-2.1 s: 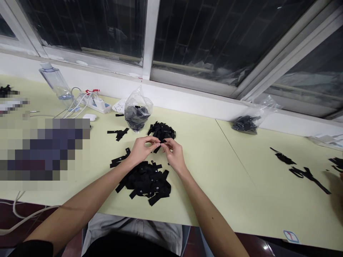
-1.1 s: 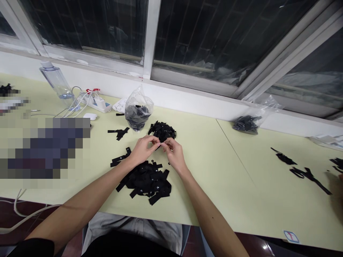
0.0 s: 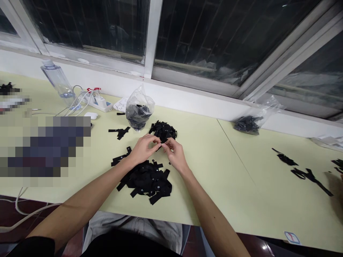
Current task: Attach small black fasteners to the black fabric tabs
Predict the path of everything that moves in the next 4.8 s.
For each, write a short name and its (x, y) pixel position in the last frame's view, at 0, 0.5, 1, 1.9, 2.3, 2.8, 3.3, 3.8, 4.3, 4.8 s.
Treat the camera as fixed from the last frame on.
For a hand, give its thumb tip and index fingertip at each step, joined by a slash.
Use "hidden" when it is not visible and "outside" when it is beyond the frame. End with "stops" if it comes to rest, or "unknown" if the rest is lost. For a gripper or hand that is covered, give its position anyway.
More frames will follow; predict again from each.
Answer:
black fabric tab: (161, 145) (160, 145) (178, 129) hidden hidden hidden hidden hidden hidden hidden
black fabric tab: hidden hidden hidden hidden hidden (169, 159) (159, 149) (163, 143) (159, 147) (159, 146)
left hand: (161, 144)/(161, 146) (160, 143)/(161, 145) (158, 141)/(159, 143) (157, 141)/(159, 137) (137, 197)/(145, 160) (153, 205)/(159, 164) (162, 155)/(164, 150) (157, 140)/(159, 138) (156, 143)/(157, 141) (157, 142)/(155, 140)
right hand: (163, 144)/(164, 147) (163, 144)/(164, 146) (180, 131)/(178, 134) (156, 194)/(152, 172) (163, 176)/(159, 177) (172, 156)/(170, 160) (169, 148)/(168, 147) (169, 146)/(170, 148) (168, 144)/(166, 144) (160, 144)/(160, 145)

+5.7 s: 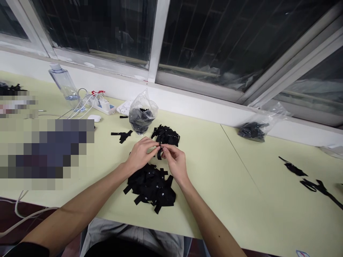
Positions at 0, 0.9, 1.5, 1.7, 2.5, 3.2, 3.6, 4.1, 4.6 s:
left hand: (159, 148)/(162, 147) (161, 150)/(163, 147) (161, 151)/(164, 151) (163, 149)/(167, 148) (165, 156)/(167, 159) (161, 148)/(163, 146) (159, 146)/(162, 145) (161, 148)/(163, 147) (164, 154)/(163, 152)
right hand: (164, 149)/(161, 146) (164, 153)/(160, 149) (164, 152)/(162, 154) (166, 151)/(164, 153) (171, 156)/(168, 158) (163, 156)/(162, 152) (166, 153)/(167, 149) (171, 149)/(170, 149) (172, 148)/(172, 149)

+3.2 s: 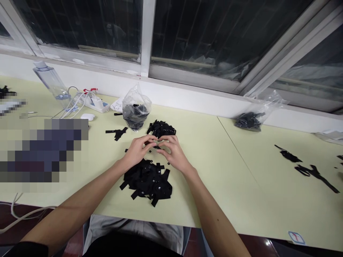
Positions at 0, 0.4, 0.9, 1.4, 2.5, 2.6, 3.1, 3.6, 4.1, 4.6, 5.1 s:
black fabric tab: (158, 144) (159, 144) (158, 144) (160, 144) (149, 141) (149, 141) (155, 144) (155, 145) (155, 146) (155, 146) (179, 133)
left hand: (156, 143)/(158, 140) (154, 141)/(157, 140) (155, 142)/(158, 142) (159, 148)/(158, 147) (155, 143)/(156, 141) (155, 143)/(157, 139) (160, 150)/(161, 136) (160, 152)/(164, 137) (161, 152)/(164, 138) (161, 152)/(165, 137) (159, 146)/(161, 145)
right hand: (158, 150)/(157, 147) (160, 147)/(162, 144) (165, 143)/(165, 144) (166, 142)/(166, 143) (164, 149)/(164, 151) (164, 148)/(164, 149) (159, 145)/(160, 144) (159, 144)/(161, 144) (159, 143)/(162, 143) (159, 143)/(160, 144) (176, 137)/(180, 138)

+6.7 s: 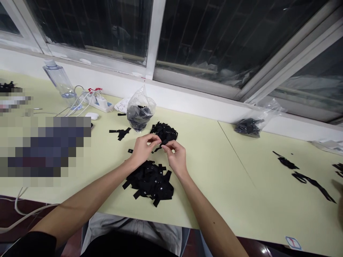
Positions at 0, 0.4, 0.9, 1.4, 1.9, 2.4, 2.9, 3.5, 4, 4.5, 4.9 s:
black fabric tab: (159, 148) (161, 147) (161, 146) (162, 147) (162, 148) (169, 144) (169, 128) hidden hidden hidden hidden
black fabric tab: hidden hidden hidden hidden hidden hidden (163, 168) (163, 168) (163, 168) (164, 158) (161, 147)
left hand: (160, 141)/(161, 142) (161, 142)/(163, 143) (161, 143)/(164, 143) (162, 144)/(165, 144) (164, 145)/(165, 144) (162, 144)/(162, 144) (156, 138)/(157, 138) (157, 139)/(159, 139) (158, 141)/(160, 140) (165, 147)/(163, 147) (163, 145)/(163, 142)
right hand: (164, 145)/(165, 149) (166, 145)/(166, 149) (165, 144)/(166, 146) (167, 144)/(166, 146) (166, 145)/(167, 147) (171, 140)/(169, 146) (169, 126)/(169, 128) (167, 164)/(164, 162) (163, 164)/(162, 167) (170, 149)/(170, 152) (167, 139)/(168, 140)

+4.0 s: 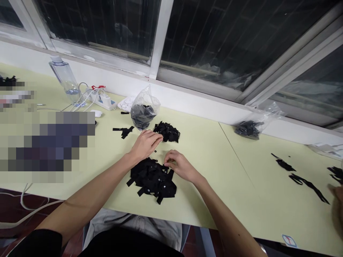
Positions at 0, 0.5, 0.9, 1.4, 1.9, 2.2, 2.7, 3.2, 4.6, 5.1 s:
black fabric tab: (166, 167) (168, 158) (165, 146) (167, 143) (166, 144) (165, 145) (166, 147) stops
left hand: (162, 140)/(164, 140) (169, 147)/(167, 146) (167, 145)/(167, 142) (165, 143)/(168, 142) (162, 145)/(170, 141) (162, 147)/(171, 141) (163, 148)/(174, 143) (164, 143)/(166, 142) (166, 144)/(169, 144) (166, 144)/(169, 145)
right hand: (166, 163)/(165, 166) (174, 149)/(173, 151) (171, 138)/(172, 140) (170, 145)/(168, 145) (168, 146)/(164, 144) (167, 146)/(164, 145) (168, 148)/(165, 148) (170, 144)/(167, 142) (169, 148)/(165, 143) (169, 148)/(165, 144)

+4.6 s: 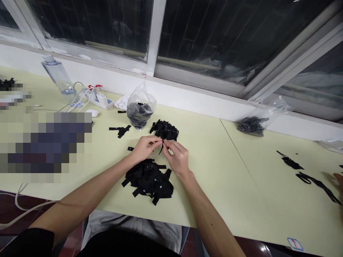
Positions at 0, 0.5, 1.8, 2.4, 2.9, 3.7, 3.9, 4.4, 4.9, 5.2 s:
black fabric tab: (161, 147) (162, 147) (161, 144) (161, 145) (161, 145) (157, 145) (158, 147) (159, 147) (154, 142) (154, 148)
left hand: (162, 142)/(166, 143) (162, 143)/(165, 143) (161, 145)/(162, 147) (160, 146)/(162, 148) (161, 145)/(163, 146) (160, 142)/(161, 144) (159, 145)/(163, 146) (157, 146)/(161, 150) (157, 141)/(159, 140) (157, 142)/(162, 143)
right hand: (165, 147)/(162, 142) (165, 147)/(161, 143) (164, 148)/(162, 151) (163, 147)/(163, 152) (164, 146)/(164, 150) (167, 144)/(166, 142) (168, 147)/(165, 147) (163, 150)/(163, 150) (167, 147)/(164, 146) (164, 148)/(162, 148)

